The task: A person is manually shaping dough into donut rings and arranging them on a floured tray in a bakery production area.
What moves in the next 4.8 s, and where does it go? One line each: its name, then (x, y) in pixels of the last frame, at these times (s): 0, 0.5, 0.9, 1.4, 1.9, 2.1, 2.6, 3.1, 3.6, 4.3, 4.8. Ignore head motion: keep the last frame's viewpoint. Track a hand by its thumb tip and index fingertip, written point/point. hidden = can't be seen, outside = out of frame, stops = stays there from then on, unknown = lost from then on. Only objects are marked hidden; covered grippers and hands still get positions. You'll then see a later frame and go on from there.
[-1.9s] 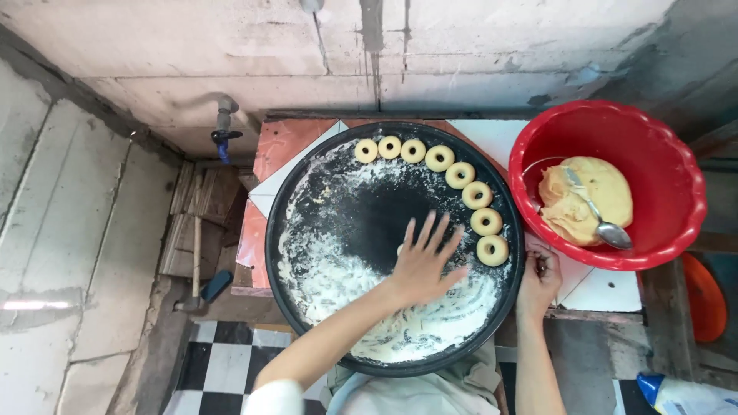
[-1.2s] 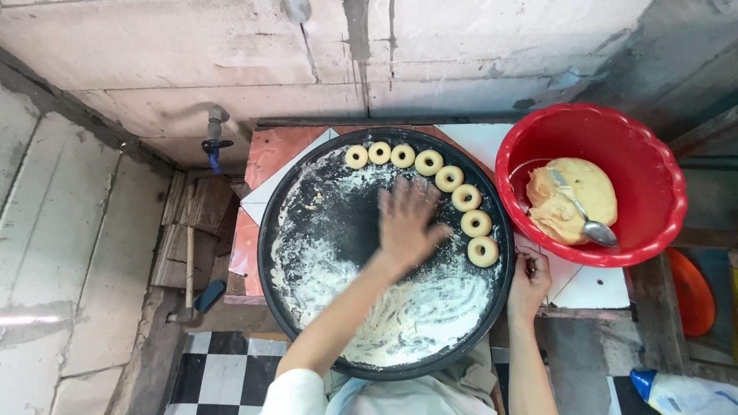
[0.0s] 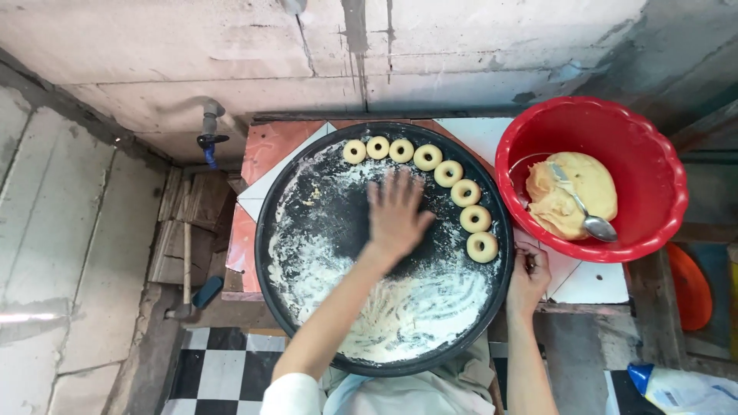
left hand: (436, 211)/(421, 176) (454, 255)/(449, 218) (387, 270)/(386, 233) (373, 233)/(370, 206) (388, 214)/(370, 185) (393, 265)/(388, 230) (386, 239)/(379, 209) (381, 218)/(370, 185) (393, 209)/(373, 178) (325, 247)/(304, 223) (311, 272)/(296, 256)
right hand: (521, 249)/(521, 243) (522, 248)/(521, 243) (521, 247)/(519, 241) (521, 246)/(519, 241) (520, 250)/(519, 243) (518, 247)/(517, 240) (520, 246)/(518, 242) (520, 248)/(518, 242) (519, 249)/(518, 243) (429, 243)/(424, 220) (376, 217)/(375, 189)

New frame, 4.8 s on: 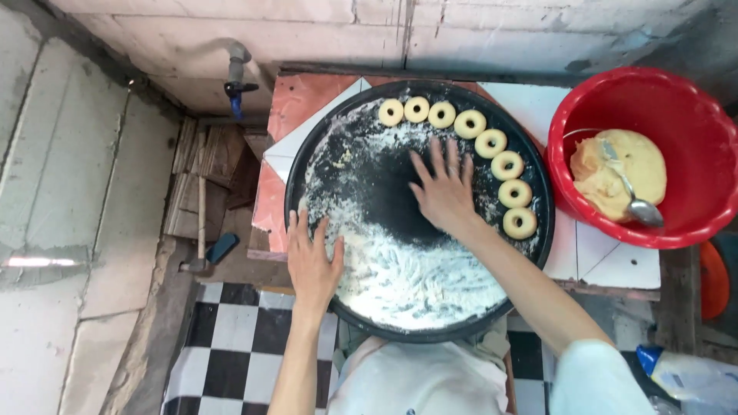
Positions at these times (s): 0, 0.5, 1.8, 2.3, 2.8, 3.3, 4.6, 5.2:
left hand: (342, 237)/(327, 219) (340, 237)/(327, 222) (335, 235)/(331, 227) (336, 236)/(332, 226) (335, 237)/(333, 231) (325, 235)/(328, 229) stops
right hand: (411, 184)/(412, 154) (400, 178)/(406, 149) (407, 239)/(410, 202) (426, 209)/(437, 179) (406, 174)/(422, 145) (330, 191)/(328, 161) (359, 183)/(365, 151) (354, 188)/(354, 157)

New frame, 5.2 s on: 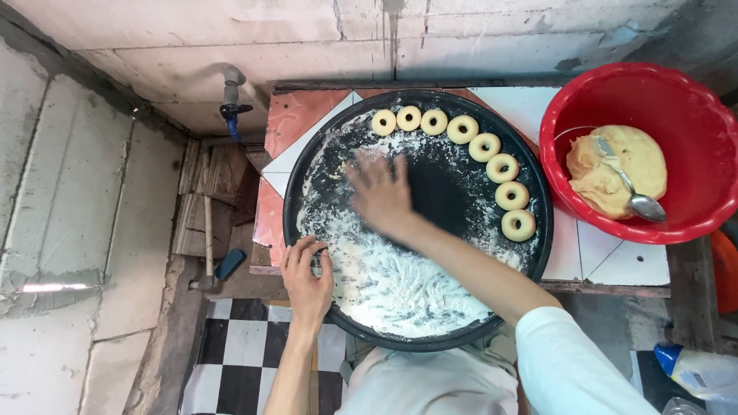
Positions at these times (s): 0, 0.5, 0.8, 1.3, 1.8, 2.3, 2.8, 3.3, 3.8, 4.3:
left hand: (325, 251)/(325, 245) (325, 248)/(325, 244) (325, 250)/(325, 244) (326, 249)/(326, 243) (328, 249)/(329, 244) (422, 244)/(410, 215) (410, 204)/(391, 173) (442, 186)/(411, 145) (479, 190)/(461, 146) (494, 228)/(484, 187)
right hand: (349, 199)/(347, 168) (433, 205)/(435, 171) (350, 211)/(348, 180) (365, 249)/(359, 215) (410, 229)/(416, 196) (532, 204)/(522, 196) (560, 238)/(559, 234) (559, 244)/(563, 238) (567, 245)/(566, 236) (565, 245)/(561, 236)

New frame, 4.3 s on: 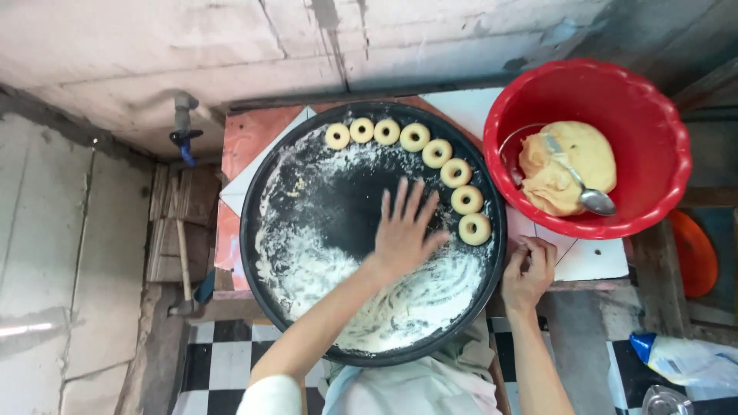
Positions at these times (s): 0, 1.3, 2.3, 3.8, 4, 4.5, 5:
small pale yellow dough ball: hidden hidden hidden (363, 225) (368, 229) (381, 239) (377, 240)
left hand: (450, 235)/(438, 194) (407, 200)/(376, 164) (428, 247)/(406, 203) (365, 236)/(360, 209) (421, 272)/(415, 233) (398, 277)/(385, 238) (393, 282)/(380, 240)

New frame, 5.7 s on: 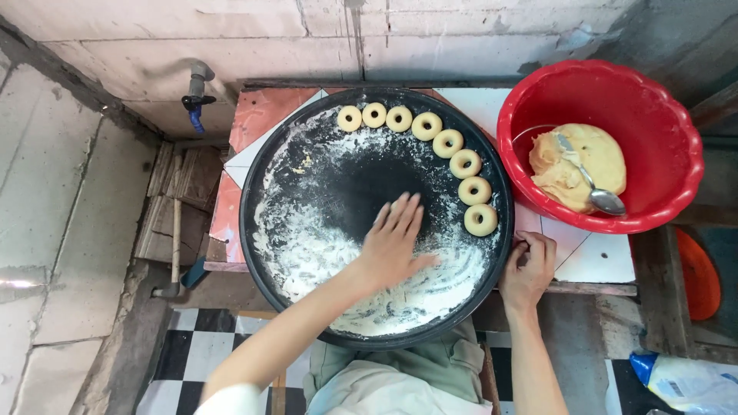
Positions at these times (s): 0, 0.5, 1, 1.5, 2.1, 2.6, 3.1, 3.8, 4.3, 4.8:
small pale yellow dough ball: (388, 211) (390, 207) (377, 205) (373, 199) (370, 199) (368, 190) (373, 190) (391, 208) (394, 211) (393, 214)
left hand: (438, 261)/(421, 210) (425, 279)/(403, 219) (400, 269)/(374, 214) (397, 253)/(366, 205) (392, 261)/(372, 213) (393, 233)/(363, 186) (395, 227)/(366, 184) (415, 286)/(400, 224) (422, 285)/(401, 221) (427, 290)/(399, 229)

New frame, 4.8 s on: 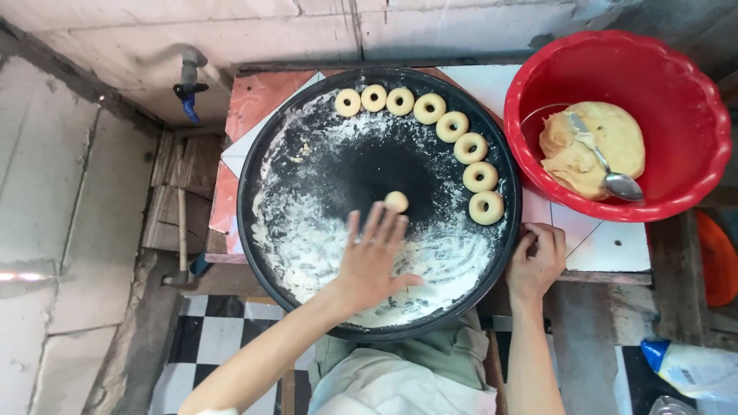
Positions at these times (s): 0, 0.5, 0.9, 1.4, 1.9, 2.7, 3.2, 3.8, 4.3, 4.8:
small pale yellow dough ball: (395, 203) (384, 199) (368, 184) hidden hidden (387, 201) (377, 195) (377, 198) (382, 196) (381, 191)
left hand: (430, 282)/(402, 219) (425, 296)/(397, 227) (401, 206)/(367, 161) (418, 208)/(387, 160) (431, 206)/(399, 159) (415, 266)/(386, 209) (411, 270)/(388, 209) (414, 278)/(392, 212) (413, 267)/(385, 203) (403, 262)/(378, 200)

